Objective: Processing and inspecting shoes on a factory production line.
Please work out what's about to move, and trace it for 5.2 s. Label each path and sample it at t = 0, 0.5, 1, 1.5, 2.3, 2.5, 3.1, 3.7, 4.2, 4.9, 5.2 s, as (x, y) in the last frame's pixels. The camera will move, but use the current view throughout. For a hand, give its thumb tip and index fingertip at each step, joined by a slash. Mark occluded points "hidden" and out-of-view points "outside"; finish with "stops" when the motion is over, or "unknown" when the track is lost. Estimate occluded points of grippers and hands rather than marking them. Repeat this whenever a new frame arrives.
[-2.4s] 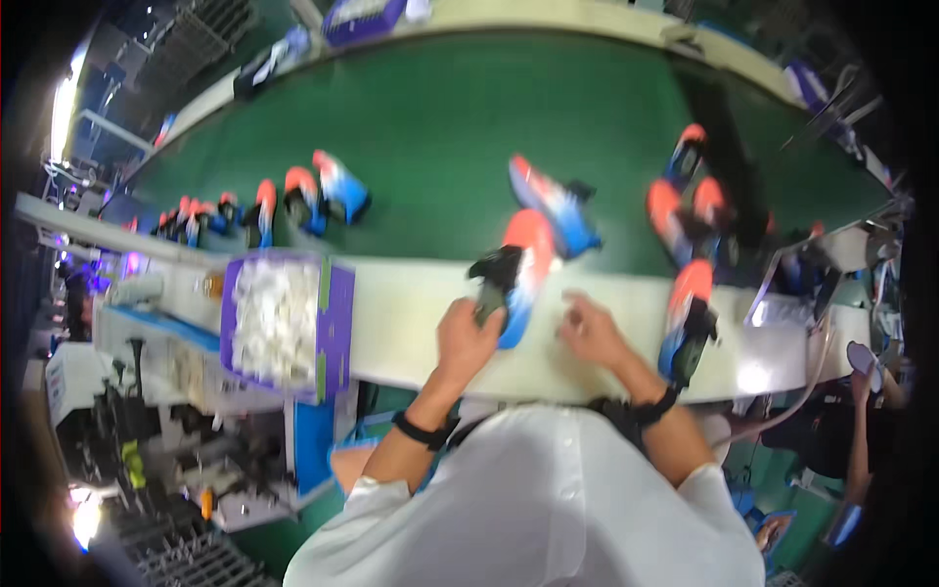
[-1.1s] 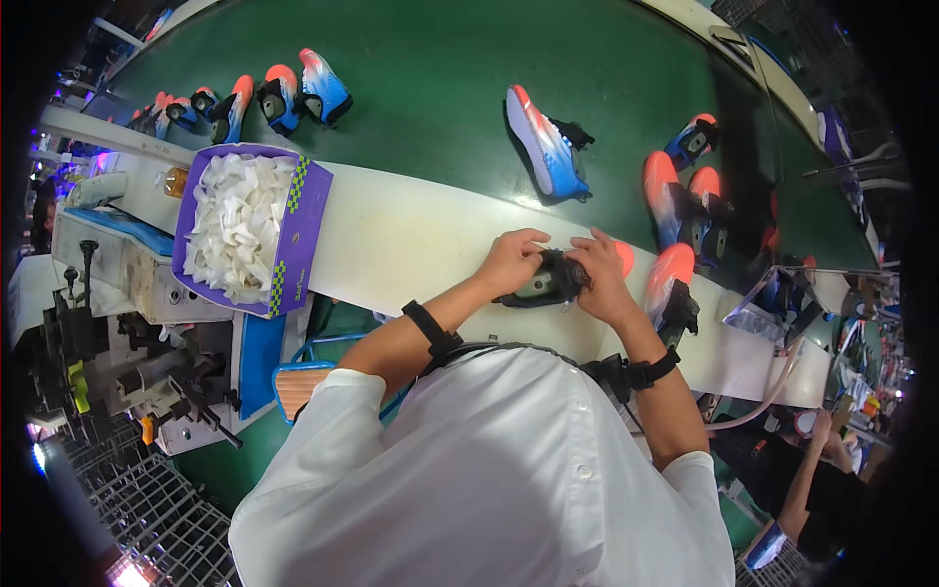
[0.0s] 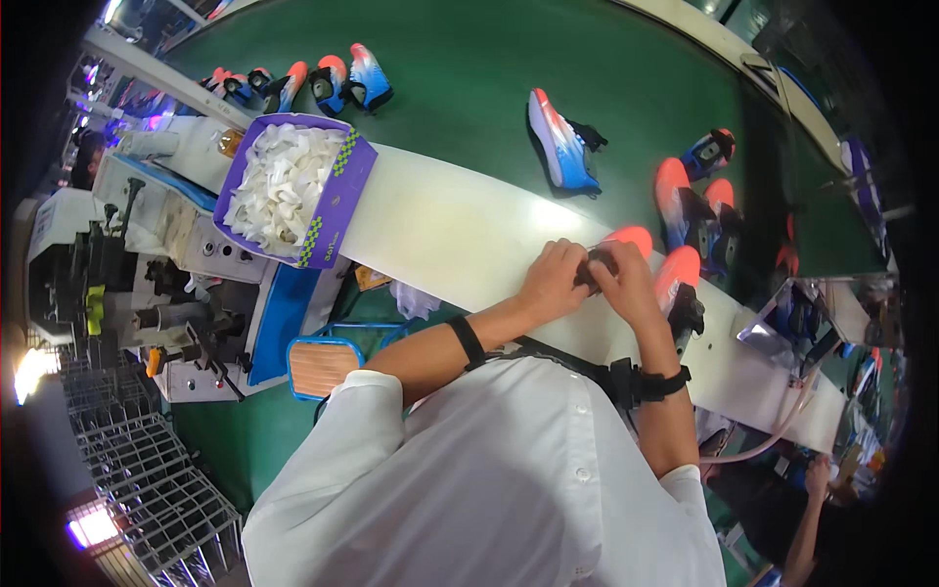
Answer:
coral and blue sneaker: (599, 266) (605, 268) (595, 265) (401, 79) stops
coral and blue sneaker: (563, 144) (563, 144) (563, 144) (563, 144) (564, 242) (561, 244) (558, 249) (577, 231) (591, 235) (579, 230) (600, 240)
left hand: (585, 287)/(583, 260) (593, 289)/(588, 264) (569, 290)/(568, 253) (501, 129)/(474, 130) (556, 268)/(578, 217) (583, 258)/(584, 250) (523, 268)/(533, 237) (565, 254)/(558, 224) (566, 266)/(570, 231) (574, 256)/(580, 214) (587, 264)/(592, 222)
right hand: (594, 264)/(605, 256) (601, 273)/(609, 261) (600, 247)/(609, 240) (609, 291)/(612, 287) (564, 289)/(579, 248) (559, 280)/(572, 259) (577, 242)/(569, 207) (586, 252)/(569, 224) (607, 284)/(595, 261) (580, 230)/(589, 223) (602, 244)/(611, 234)

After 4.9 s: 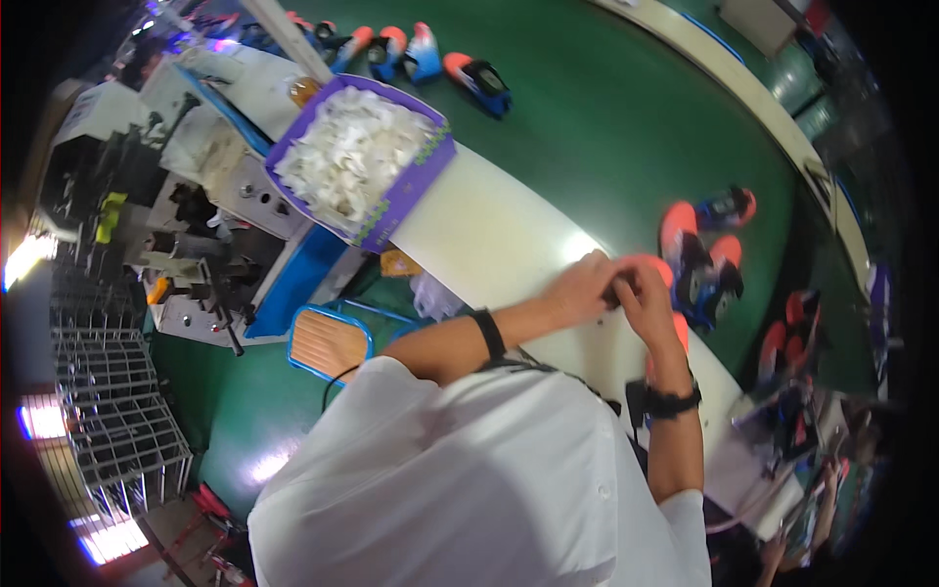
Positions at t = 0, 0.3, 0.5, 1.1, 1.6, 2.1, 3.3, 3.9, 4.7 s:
coral and blue sneaker: (624, 283) (637, 296) (636, 290) (640, 296) (582, 118) (570, 103) stops
coral and blue sneaker: (682, 249) (682, 249) (682, 249) (682, 249) (677, 258) (628, 286) (610, 307) (629, 302) (599, 278)
left hand: (609, 303)/(626, 269) (617, 313)/(634, 278) (616, 310)/(633, 277) (609, 322)/(623, 283) (535, 143)/(532, 138) (629, 311)/(652, 267) (586, 294)/(601, 277) (613, 323)/(615, 289) (585, 306)/(593, 282)
right hand: (621, 282)/(629, 278) (635, 299)/(644, 293) (634, 296)/(642, 288) (641, 301)/(645, 294) (671, 283)/(690, 282) (614, 322)/(631, 305) (620, 318)/(618, 284) (627, 329)/(641, 294) (596, 300)/(597, 281)

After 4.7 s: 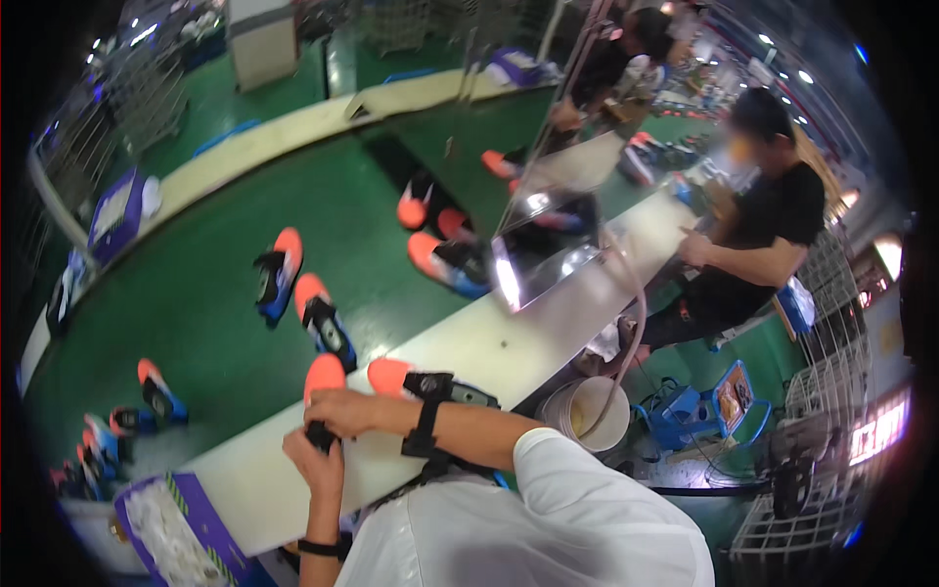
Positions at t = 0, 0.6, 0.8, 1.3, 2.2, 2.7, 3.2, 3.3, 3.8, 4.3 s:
coral and blue sneaker: (323, 406) (328, 405) (328, 406) (325, 414) (187, 384) stops
coral and blue sneaker: (428, 387) (428, 387) (428, 387) (428, 387) (398, 398) (335, 433) (345, 438) (346, 434) (340, 419) (340, 419)
left hand: (332, 440)/(311, 428) (333, 427)/(317, 433) (333, 426)/(316, 428) (333, 440)/(311, 436) (281, 416)/(270, 394) (367, 434)/(359, 429) (347, 461)/(330, 440) (333, 456)/(319, 438) (354, 447)/(325, 431) (344, 453)/(322, 440)
right hand: (328, 430)/(312, 422) (321, 425)/(320, 409) (320, 425)/(318, 406) (315, 434)/(317, 416) (438, 428)/(418, 391) (377, 438)/(372, 434) (350, 425)/(318, 420) (357, 426)/(324, 426) (350, 434)/(325, 425) (333, 444)/(328, 428)

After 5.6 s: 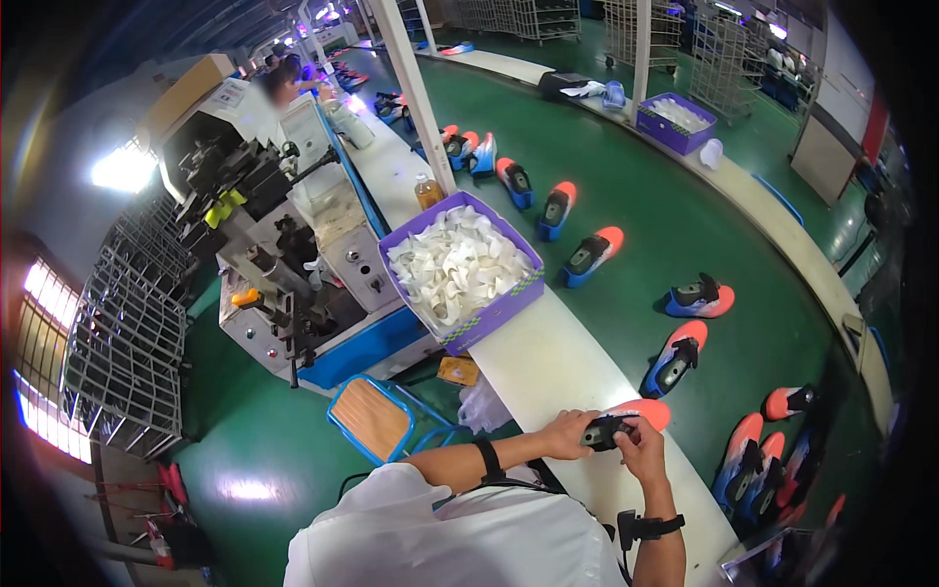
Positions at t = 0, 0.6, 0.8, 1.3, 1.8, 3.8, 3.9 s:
coral and blue sneaker: (618, 426) (613, 273) (620, 259) stops
coral and blue sneaker: (675, 360) (675, 360) (675, 360) (678, 396) (652, 458) (677, 468) (678, 468)
left hand: (587, 452)/(596, 413) (607, 288)/(598, 268) (662, 333)/(653, 300) (660, 431)/(662, 393) (643, 480)/(658, 477) (644, 473)/(661, 455) (642, 473)/(659, 455)
right hand: (615, 431)/(623, 427) (642, 469)/(648, 460) (638, 488)/(645, 481) (657, 473)/(674, 461) (632, 488)/(637, 489) (656, 472)/(664, 455) (655, 469)/(664, 457)

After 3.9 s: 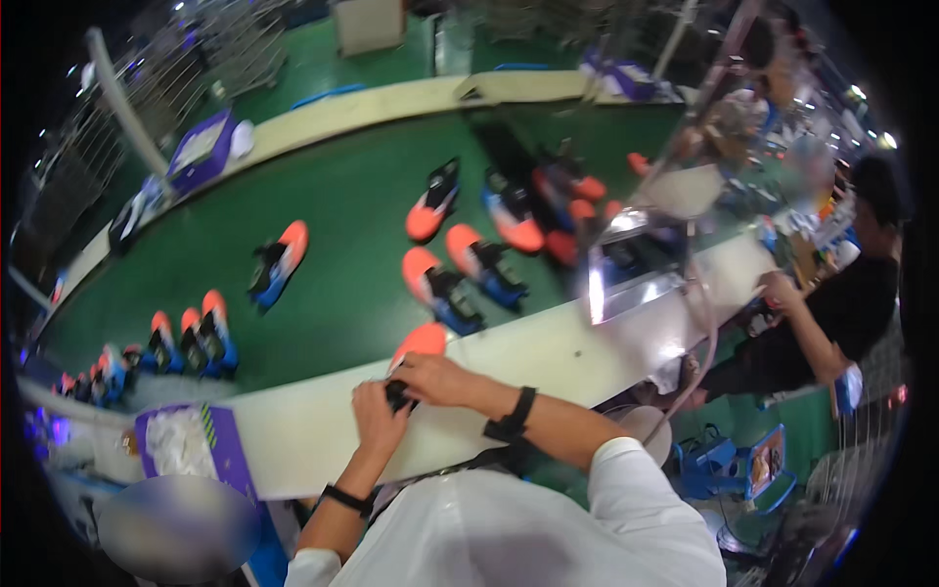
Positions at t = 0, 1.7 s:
coral and blue sneaker: (409, 371) (373, 371)
left hand: (409, 399)/(393, 381) (377, 386)/(372, 374)
right hand: (404, 391)/(397, 378) (415, 365)/(410, 352)

